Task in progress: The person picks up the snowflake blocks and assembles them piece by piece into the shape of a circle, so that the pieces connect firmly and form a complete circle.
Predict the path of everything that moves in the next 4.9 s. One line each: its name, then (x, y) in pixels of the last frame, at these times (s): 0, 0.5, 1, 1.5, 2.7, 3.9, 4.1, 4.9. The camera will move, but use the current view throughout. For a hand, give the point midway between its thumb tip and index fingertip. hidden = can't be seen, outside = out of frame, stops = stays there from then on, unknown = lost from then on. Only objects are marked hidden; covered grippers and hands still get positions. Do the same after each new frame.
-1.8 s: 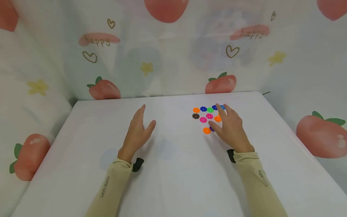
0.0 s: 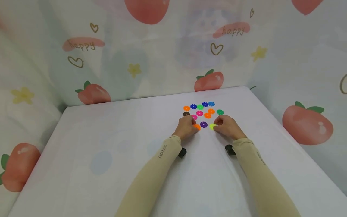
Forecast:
orange snowflake block: (197, 127) (189, 123) (173, 123) (169, 125) (171, 128) (169, 128) (168, 128) (160, 127)
yellow snowflake block: (213, 127) (213, 127) (212, 128) (203, 126) (178, 128) (174, 130) (173, 130) (166, 126)
left hand: (202, 126) (194, 122) (179, 122) (175, 126) (178, 129) (175, 130) (174, 130) (167, 129)
right hand: (220, 126) (220, 126) (218, 128) (210, 123) (184, 125) (178, 126) (177, 125) (198, 115)

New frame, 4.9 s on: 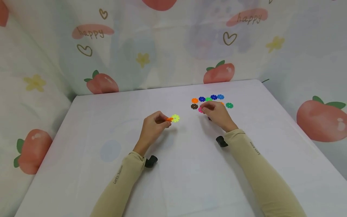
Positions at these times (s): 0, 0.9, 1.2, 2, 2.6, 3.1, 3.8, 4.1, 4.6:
purple snowflake block: (209, 119) (211, 117) (212, 116) (197, 117) (186, 120) (182, 120) (181, 120) (179, 121) (178, 121)
right hand: (208, 108) (218, 118) (219, 115) (204, 114) (193, 118) (189, 120) (187, 120) (186, 121) (184, 122)

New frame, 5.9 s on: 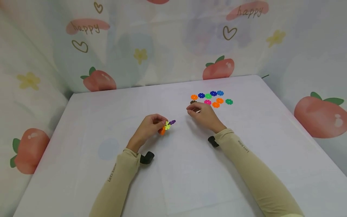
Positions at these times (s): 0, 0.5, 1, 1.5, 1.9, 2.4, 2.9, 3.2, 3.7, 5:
teal green snowflake block: (229, 101) (229, 101) (229, 101) (229, 101) (229, 101) (225, 103) (212, 107) (205, 109) (193, 115) (179, 123)
right hand: (194, 111) (212, 103) (224, 100) (235, 101) (236, 102) (232, 101) (219, 104) (210, 107) (199, 113) (185, 122)

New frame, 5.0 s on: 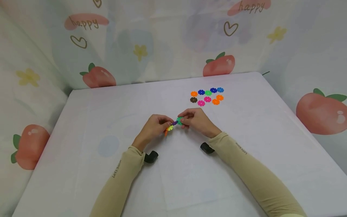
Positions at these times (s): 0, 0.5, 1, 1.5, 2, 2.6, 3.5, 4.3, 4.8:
orange snowflake block: (166, 132) (162, 132) (162, 130) (163, 129) (161, 138) (162, 139) (164, 141) stops
yellow snowflake block: (170, 128) (166, 128) (165, 125) (165, 124) (161, 131) (161, 132) (162, 135) stops
purple snowflake block: (175, 123) (171, 123) (169, 122) (170, 120) (165, 126) (164, 126) (165, 128) stops
teal green snowflake block: (179, 121) (176, 121) (174, 121) (174, 118) (170, 123) (169, 122) (169, 124) stops
right hand: (185, 119) (182, 120) (180, 119) (182, 115) (177, 120) (184, 112) (209, 99) (222, 102) (222, 102)

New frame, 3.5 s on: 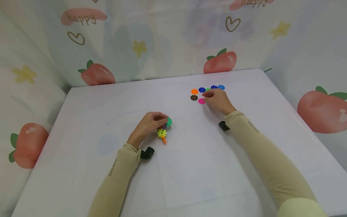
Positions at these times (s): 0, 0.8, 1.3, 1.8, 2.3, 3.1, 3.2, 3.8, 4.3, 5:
orange snowflake block: hidden (216, 99) (217, 99) (207, 101) (189, 112) (179, 122) (179, 122) (178, 120) (177, 121) (173, 119)
right hand: (209, 97) (223, 100) (223, 100) (212, 101) (197, 112) (185, 124) (185, 123) (185, 122) (183, 123) (182, 116)

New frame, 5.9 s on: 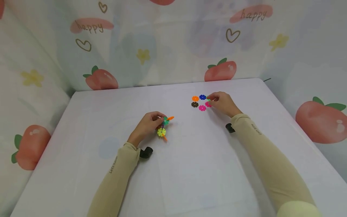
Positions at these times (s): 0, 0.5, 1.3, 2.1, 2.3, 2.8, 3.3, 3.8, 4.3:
orange snowflake block: (165, 138) (166, 137) (166, 140) (167, 141) (167, 141) (167, 141) (169, 146) (168, 147) (168, 149)
yellow snowflake block: (162, 132) (162, 132) (162, 134) (163, 135) (163, 135) (163, 135) (163, 141) (163, 143) (162, 145)
purple snowflake block: (163, 126) (163, 126) (163, 128) (164, 129) (164, 129) (163, 129) (162, 135) (162, 136) (161, 138)
teal green snowflake block: (165, 121) (165, 121) (166, 124) (167, 124) (167, 125) (167, 125) (163, 129) (162, 131) (161, 132)
orange snowflake block: (171, 118) (169, 118) (169, 120) (170, 120) (171, 120) (169, 121) (167, 124) (166, 126) (165, 127)
pink snowflake block: (202, 108) (202, 107) (193, 111) (177, 117) (176, 118) (174, 119) (171, 121) (171, 122) (169, 123)
right hand: (214, 101) (209, 108) (199, 109) (183, 115) (182, 116) (180, 116) (177, 119) (188, 108) (202, 101)

